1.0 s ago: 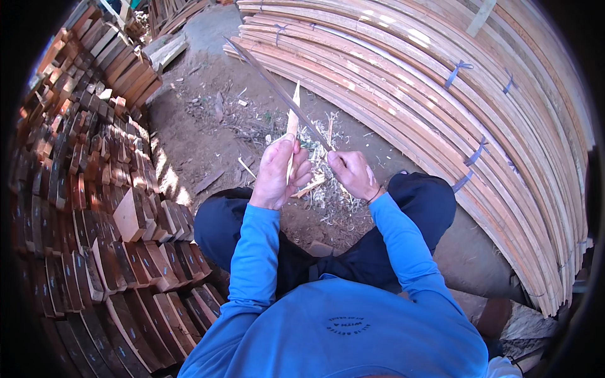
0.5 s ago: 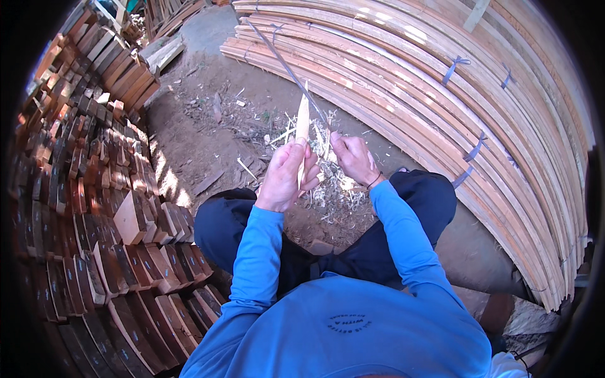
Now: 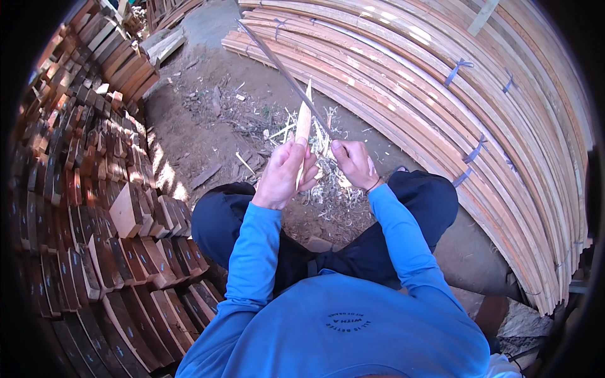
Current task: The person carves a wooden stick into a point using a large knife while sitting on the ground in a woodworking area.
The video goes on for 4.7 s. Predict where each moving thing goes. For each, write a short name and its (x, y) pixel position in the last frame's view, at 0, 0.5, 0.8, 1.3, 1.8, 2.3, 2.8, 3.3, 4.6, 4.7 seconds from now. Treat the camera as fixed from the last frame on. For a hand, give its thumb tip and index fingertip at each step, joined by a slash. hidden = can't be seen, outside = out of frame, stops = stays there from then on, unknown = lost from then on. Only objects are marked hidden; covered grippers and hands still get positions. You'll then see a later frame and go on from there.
large machete knife: (300, 93) (297, 106) (310, 86) (299, 107) (313, 85) (306, 96) (295, 104) (339, 87) (300, 96) (304, 84)
left hand: (305, 140)/(308, 158) (302, 139)/(306, 156) (308, 145)/(310, 162) (304, 139)/(307, 156) (303, 140)/(306, 156) (304, 138)/(307, 156) (302, 137)/(305, 153) (310, 144)/(312, 162) (292, 136)/(299, 159) (292, 137)/(299, 159)
right hand: (332, 141)/(339, 159) (335, 158)/(342, 174) (334, 131)/(344, 155) (339, 157)/(348, 178) (339, 136)/(348, 164) (340, 146)/(348, 172) (333, 147)/(343, 169) (350, 124)/(354, 150) (339, 145)/(347, 161) (340, 142)/(347, 159)

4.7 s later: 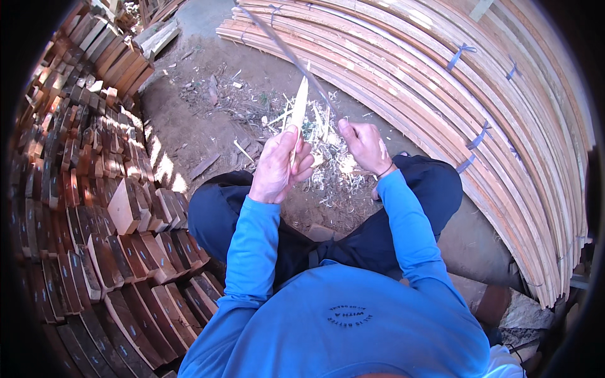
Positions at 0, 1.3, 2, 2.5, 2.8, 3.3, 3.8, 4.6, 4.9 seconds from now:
pointed pale wooden stick: (297, 121) (278, 111) (270, 115) (284, 128) (285, 119) (291, 124) (290, 123) (303, 117) (293, 111)
large machete knife: (301, 68) (289, 92) (283, 94) (306, 81) (289, 90) (299, 79) (291, 83) (344, 81) (326, 68)
left hand: (289, 123)/(297, 147) (271, 117)/(274, 137) (262, 120)/(264, 139) (276, 124)/(282, 144) (281, 122)/(287, 143) (286, 126)/(291, 148) (286, 126)/(292, 146) (302, 130)/(305, 151) (300, 128)/(304, 141)
right hand: (340, 127)/(348, 145) (331, 136)/(342, 152) (328, 138)/(340, 151) (337, 125)/(351, 143) (334, 134)/(349, 150) (333, 128)/(344, 147) (329, 129)/(341, 149) (360, 109)/(360, 137) (359, 123)/(366, 149)

